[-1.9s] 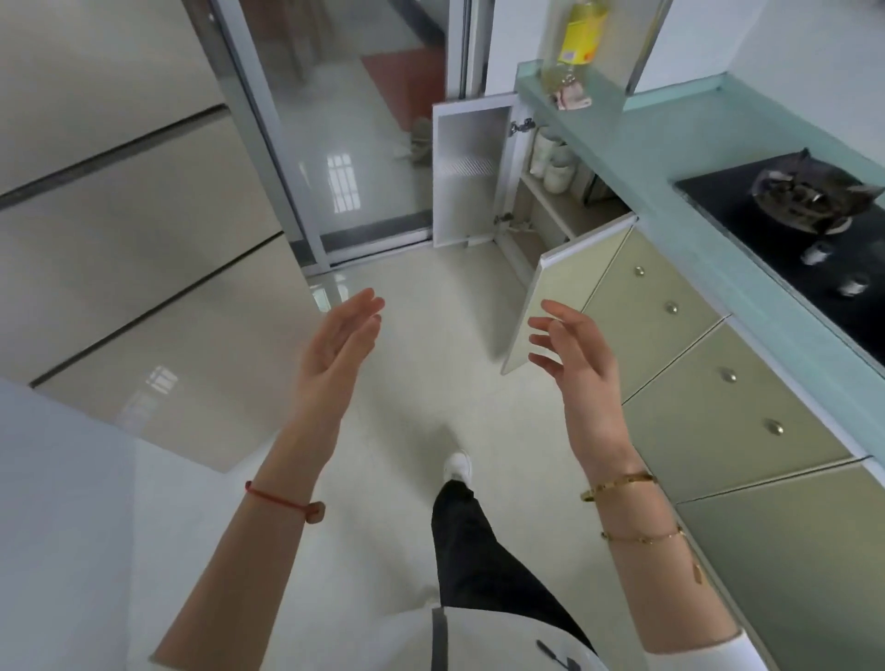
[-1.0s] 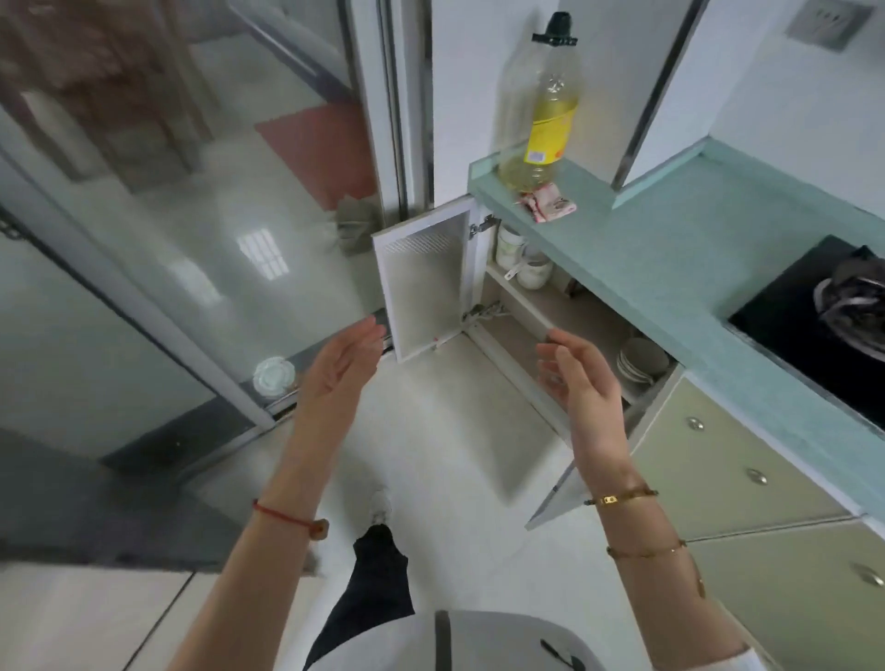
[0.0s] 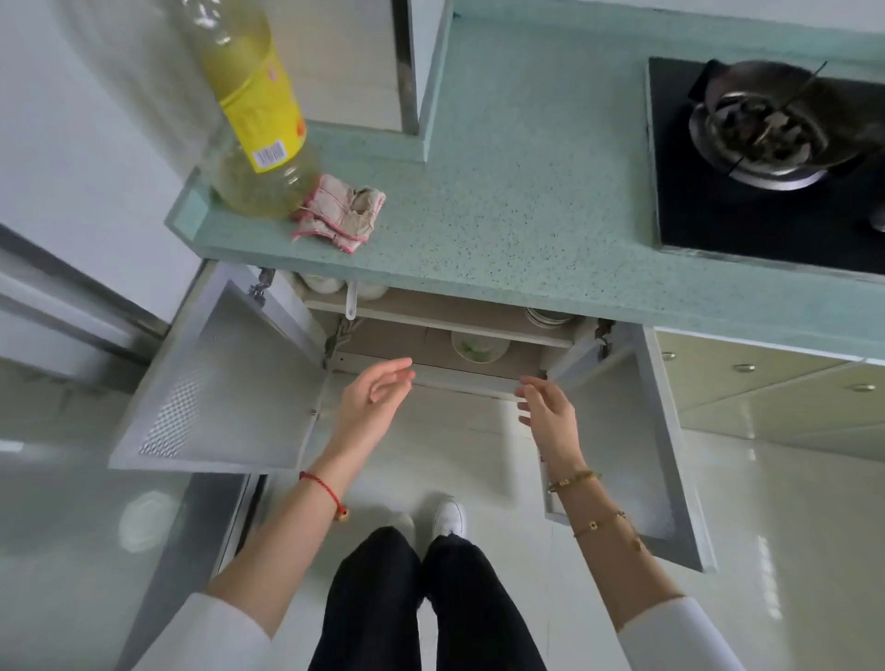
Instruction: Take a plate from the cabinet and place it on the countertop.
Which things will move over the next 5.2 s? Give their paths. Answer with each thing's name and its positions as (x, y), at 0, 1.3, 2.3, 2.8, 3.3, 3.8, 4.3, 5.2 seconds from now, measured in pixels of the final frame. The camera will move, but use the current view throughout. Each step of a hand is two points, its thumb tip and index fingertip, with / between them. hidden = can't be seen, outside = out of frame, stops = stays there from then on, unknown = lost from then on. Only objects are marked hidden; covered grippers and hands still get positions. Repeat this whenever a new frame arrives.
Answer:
white plate with green leaf pattern: (480, 344) (482, 336) (467, 355) (467, 395) (567, 375) outside hidden hidden
left hand: (414, 380)/(416, 364) (459, 346)/(457, 335) (438, 363)/(435, 346) (427, 403)/(426, 378) (496, 372)/(488, 322) outside unknown
right hand: (528, 391)/(518, 384) (502, 352)/(511, 347) (493, 364)/(495, 358) (504, 410)/(508, 401) (645, 419)/(654, 402) outside unknown

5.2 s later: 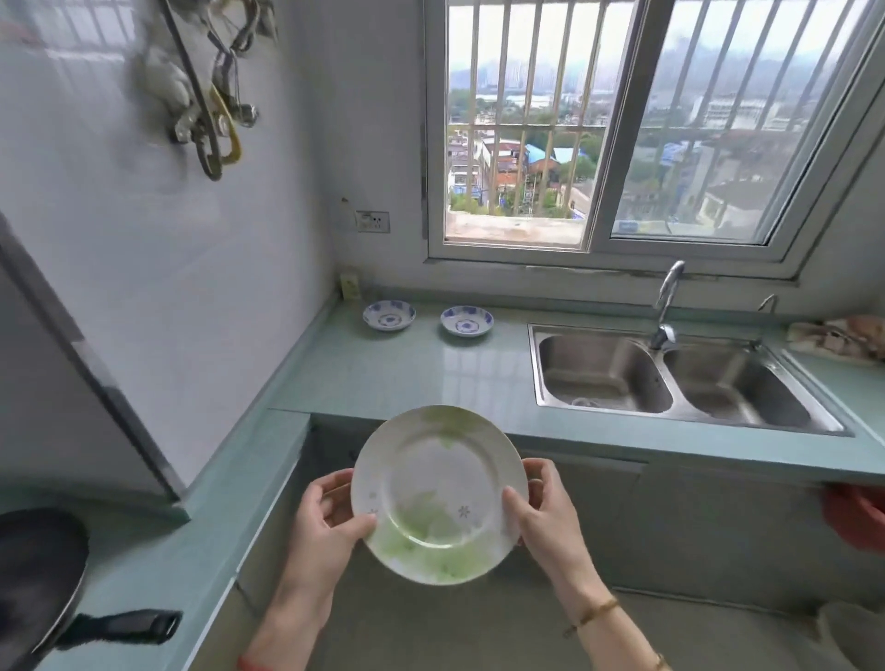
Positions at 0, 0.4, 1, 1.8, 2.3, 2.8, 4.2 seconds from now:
white plate with green leaf pattern: (438, 494) (419, 368) (369, 349) (364, 360) (366, 359) (366, 359) hidden
left hand: (375, 526)/(357, 475) (381, 392)/(362, 371) (346, 361)/(331, 351) (340, 374)/(330, 366) (308, 341)/(304, 340) (295, 440)/(265, 446) unknown
right hand: (505, 492)/(509, 474) (459, 362)/(462, 353) (401, 351)/(404, 345) (396, 362)/(399, 356) (367, 318)/(360, 322) (319, 396)/(305, 402) unknown

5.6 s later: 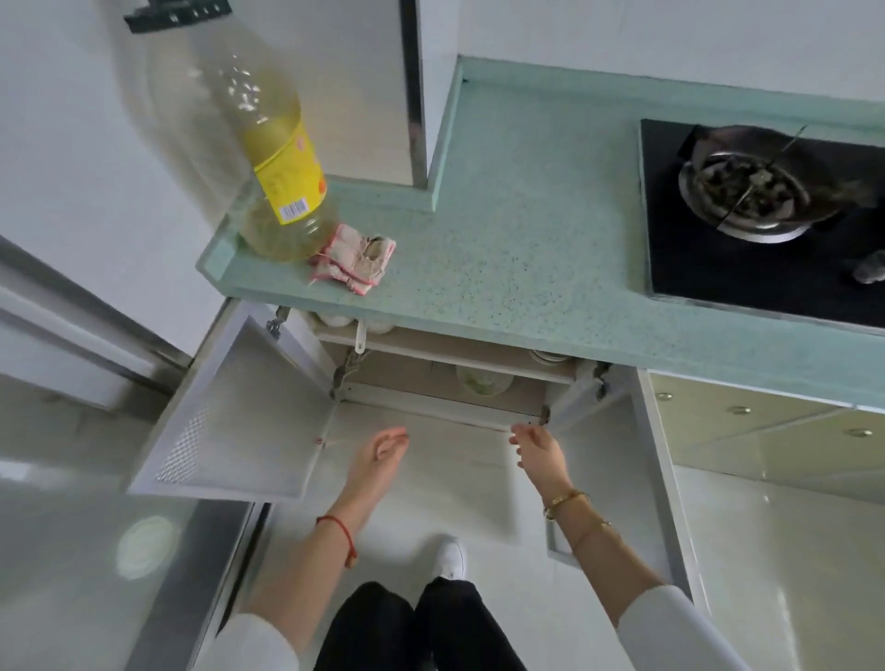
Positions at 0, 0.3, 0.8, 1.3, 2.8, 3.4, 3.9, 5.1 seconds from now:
white plate with green leaf pattern: (484, 378) (484, 378) (484, 378) (482, 373) (535, 427) outside hidden hidden
left hand: (408, 443)/(413, 430) (429, 409)/(435, 402) (452, 389)/(445, 378) (464, 375)/(460, 363) (472, 442)/(469, 393) (848, 651)/outside outside outside
right hand: (518, 433)/(509, 433) (508, 413)/(505, 418) (509, 399)/(510, 396) (508, 381)/(515, 377) (586, 482)/(595, 462) outside unknown

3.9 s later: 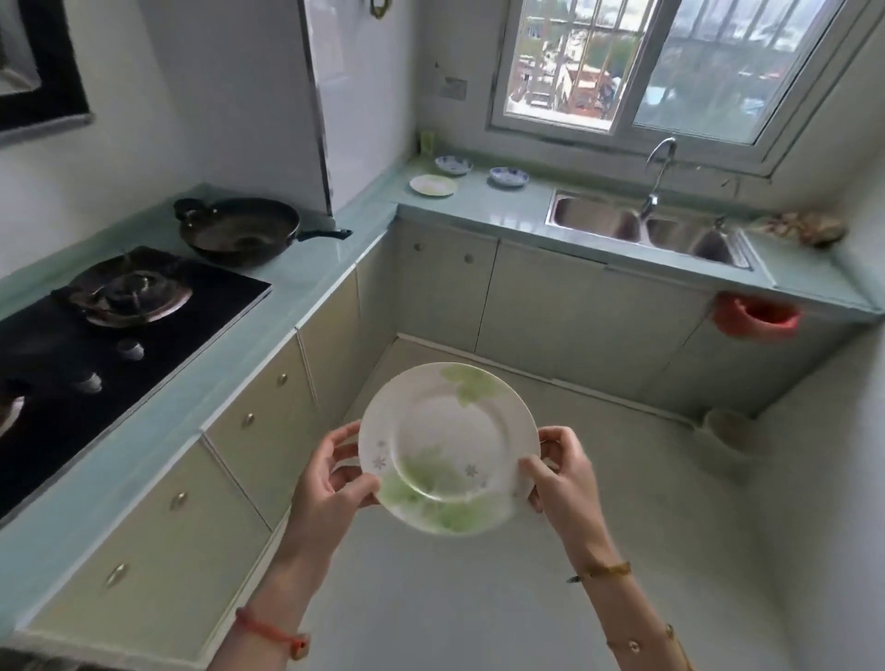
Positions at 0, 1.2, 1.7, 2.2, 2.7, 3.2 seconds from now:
white plate with green leaf pattern: (448, 448) (497, 172) (504, 158) (495, 170) stops
left hand: (375, 484)/(368, 426) (463, 201)/(464, 182) (479, 182)/(473, 171) (473, 191)/(470, 188) stops
right hand: (525, 463)/(528, 448) (527, 209)/(530, 202) (526, 184)/(528, 181) (515, 196)/(516, 195) (515, 200)/(516, 199) (514, 201)/(518, 202)

